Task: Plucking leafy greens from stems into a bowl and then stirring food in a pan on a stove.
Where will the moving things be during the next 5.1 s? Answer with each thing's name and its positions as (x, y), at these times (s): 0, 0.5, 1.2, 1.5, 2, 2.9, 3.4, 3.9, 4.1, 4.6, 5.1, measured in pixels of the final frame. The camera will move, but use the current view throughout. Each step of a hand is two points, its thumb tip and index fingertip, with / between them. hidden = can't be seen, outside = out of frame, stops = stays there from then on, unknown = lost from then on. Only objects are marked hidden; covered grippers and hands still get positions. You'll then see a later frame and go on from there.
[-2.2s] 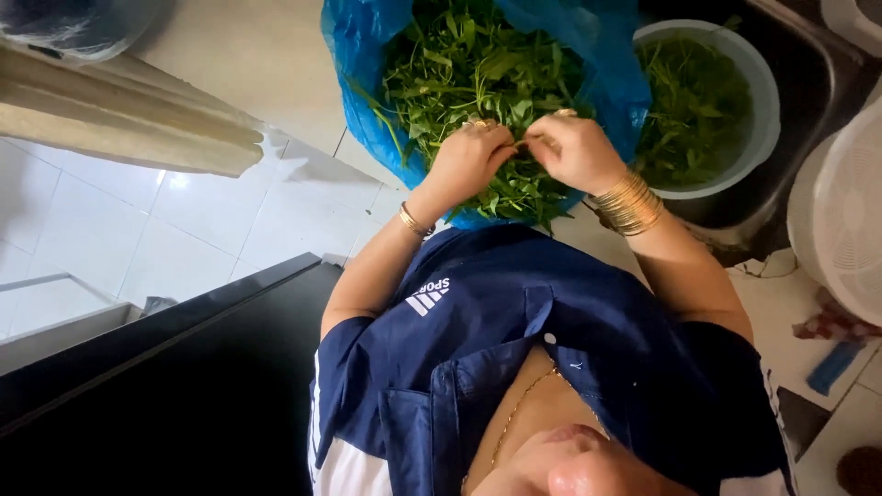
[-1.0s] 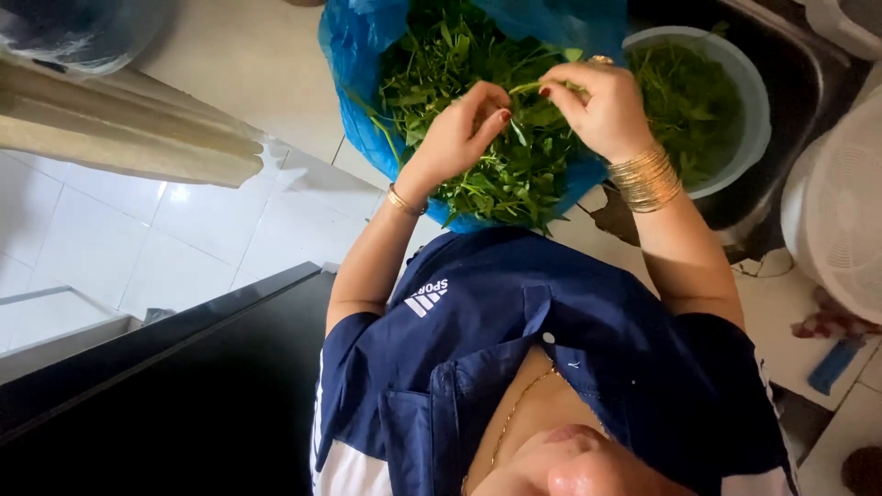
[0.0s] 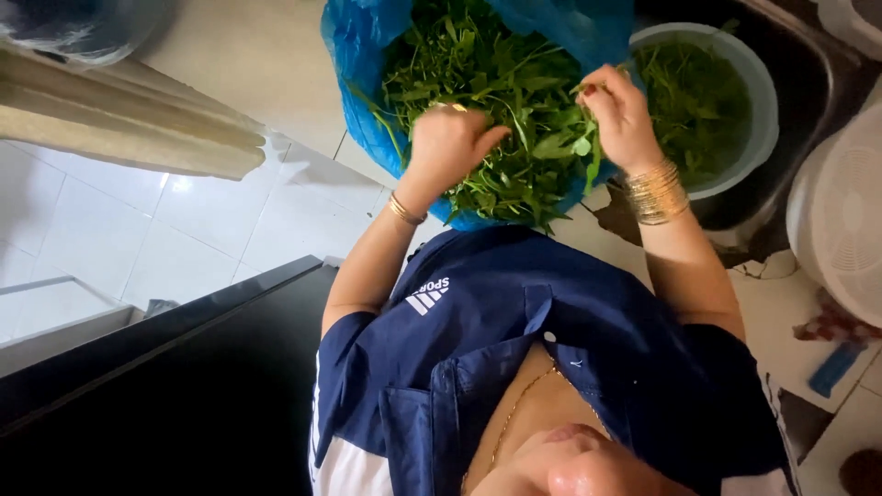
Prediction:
bunch of leafy greens: (586, 124) (552, 95) (597, 110) (560, 111) (568, 96) (578, 114) (581, 114) (514, 63) (516, 52) (560, 102) (562, 98)
left hand: (503, 124)/(471, 140) (493, 105)/(491, 107) (429, 102)/(426, 93) (443, 115)/(433, 114) (477, 111)/(487, 103) (502, 93)/(499, 94) (486, 107)/(493, 96) (449, 16)/(438, 21) (430, 6)/(433, 10) (460, 79)/(463, 75) (453, 59)/(446, 52)
right hand: (587, 90)/(578, 95) (530, 101)/(524, 87) (619, 52)/(612, 50) (511, 108)/(506, 105) (519, 106)/(503, 98) (526, 110)/(522, 96) (579, 83)/(574, 80) (511, 68)/(518, 45) (530, 59)/(530, 30) (546, 106)/(538, 101) (554, 95)/(543, 90)

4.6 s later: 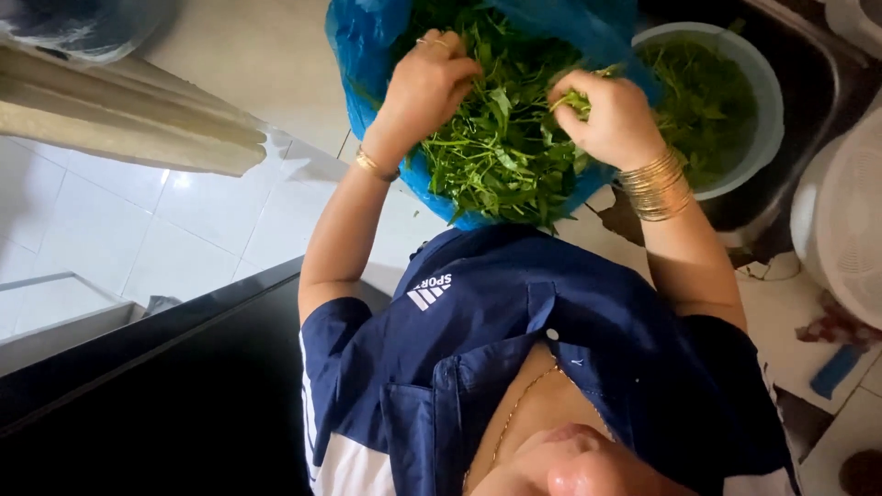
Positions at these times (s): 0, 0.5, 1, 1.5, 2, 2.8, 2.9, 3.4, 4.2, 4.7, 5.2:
bunch of leafy greens: (572, 99) (575, 95) (572, 76) (596, 69) (571, 75) (578, 93) (569, 82) (629, 103) (617, 98) (596, 92) (594, 105)
left hand: (470, 75)/(474, 71) (463, 54)/(457, 47) (489, 50)/(485, 58) (427, 22)/(430, 42) (489, 55)/(493, 80) (492, 62)/(509, 75) (499, 79)/(515, 76) (487, 159)/(499, 147) (509, 75)/(525, 52) (449, 94)/(464, 77) (479, 129)/(464, 124)
right hand: (558, 103)/(550, 98) (567, 92)/(556, 87) (522, 73)/(526, 63) (618, 20)/(609, 24) (536, 73)/(537, 70) (543, 95)/(537, 87) (567, 83)/(561, 77) (667, 51)/(660, 48) (599, 69)/(592, 63) (589, 61)/(592, 63) (574, 80)/(568, 70)

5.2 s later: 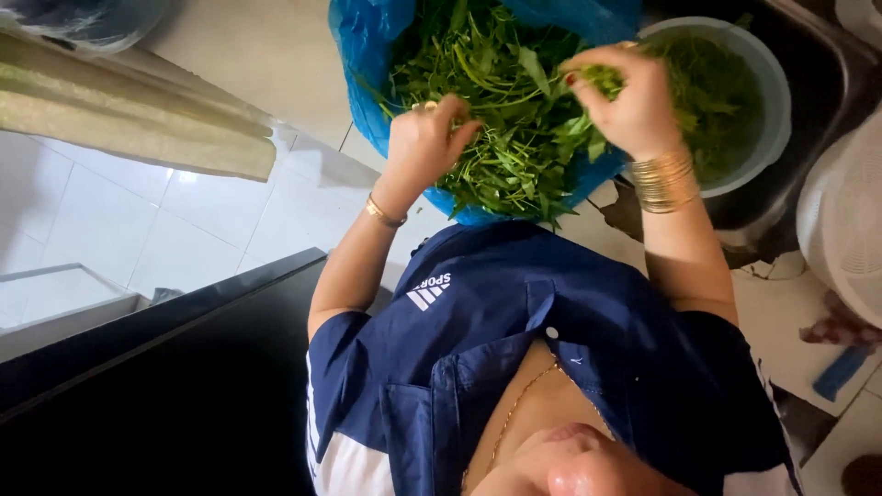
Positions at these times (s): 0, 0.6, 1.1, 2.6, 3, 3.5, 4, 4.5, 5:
bunch of leafy greens: (593, 99) (571, 99) (615, 98) (571, 92) (574, 97) (599, 77) (555, 95) (551, 101) (565, 84)
left hand: (478, 123)/(462, 119) (502, 119)/(502, 119) (459, 70)/(452, 38) (467, 57)/(458, 76) (488, 66)/(488, 71) (437, 49)/(441, 47) (405, 86)/(403, 67) (488, 111)/(481, 69) (512, 94)/(514, 97)
right hand: (573, 74)/(567, 64) (539, 101)/(535, 95) (627, 46)/(625, 41) (540, 97)/(537, 83) (546, 97)/(541, 83) (599, 45)/(593, 46) (491, 118)/(493, 96) (517, 124)/(515, 88) (525, 86)/(522, 77)

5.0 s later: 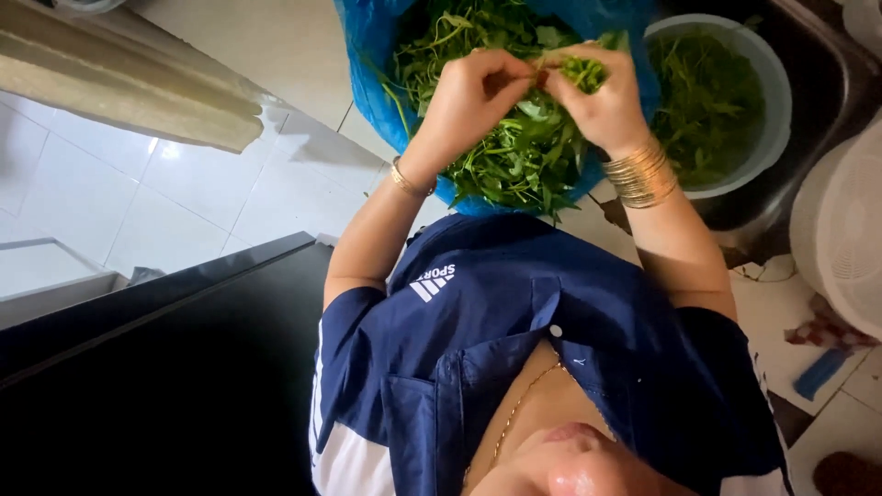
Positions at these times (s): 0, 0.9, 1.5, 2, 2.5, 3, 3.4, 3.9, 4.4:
bunch of leafy greens: (586, 72) (632, 70) (679, 65) (749, 54) (690, 96) (694, 112) (694, 112) hidden hidden
small bunch of green sprigs: hidden hidden hidden hidden hidden hidden (481, 31) (489, 42) (536, 97)
left hand: (526, 80)/(528, 83) (488, 86)/(487, 84) (510, 80)/(510, 72) (456, 54)/(481, 33) (480, 4)/outside outside/(463, 19) outside/(432, 21) (471, 10)/outside (471, 80)/(497, 86)
right hand: (540, 73)/(537, 63) (706, 12)/(687, 26) outside/(742, 13) (763, 73)/(787, 18) (641, 129)/(680, 76) (676, 55)/(676, 58) (530, 70)/(529, 39) (510, 70)/(518, 55) (534, 105)/(542, 102)

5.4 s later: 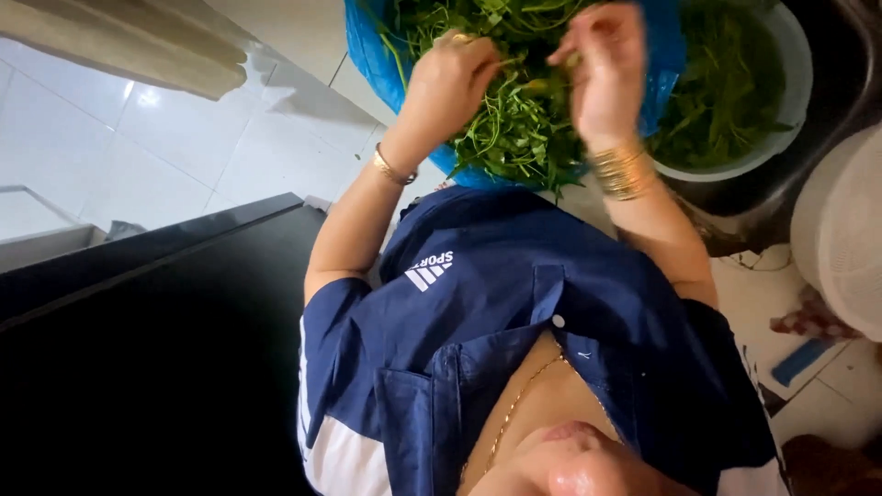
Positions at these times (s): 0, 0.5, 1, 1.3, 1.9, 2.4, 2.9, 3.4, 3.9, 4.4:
small bunch of green sprigs: (579, 48) (506, 133) (521, 76) (511, 77) (578, 75) (585, 31) (552, 13) outside outside outside
left hand: (496, 63)/(489, 72) (476, 133)/(477, 130) (506, 73)/(497, 82) (471, 52)/(468, 63) (510, 90)/(514, 75) (488, 37)/(505, 15) outside outside outside outside
right hand: (568, 37)/(572, 34) (499, 143)/(502, 147) (525, 81)/(524, 88) (511, 89)/(510, 86) (556, 78)/(553, 83) (590, 49)/(586, 49) (534, 21)/(550, 8) outside outside/(626, 22) outside

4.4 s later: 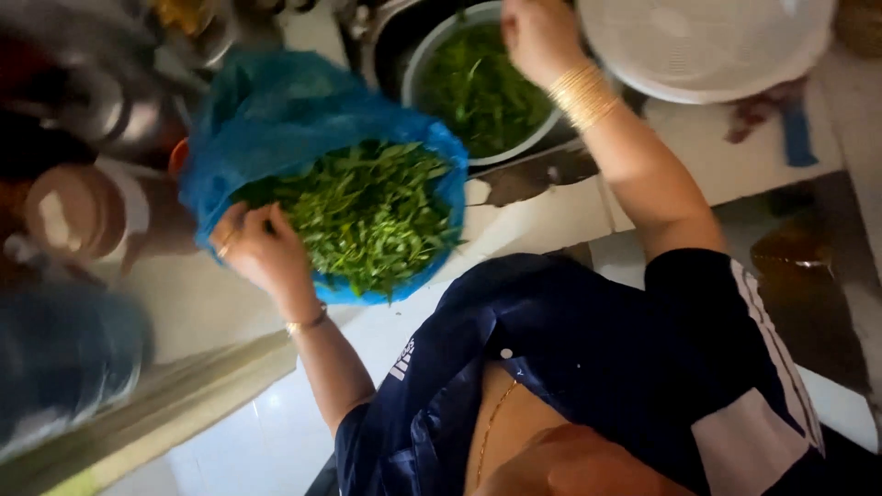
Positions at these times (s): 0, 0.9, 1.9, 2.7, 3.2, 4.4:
left hand: (271, 202)/(270, 209) (596, 182)/(592, 187) outside outside outside outside
right hand: (520, 24)/(516, 32) outside outside outside outside outside

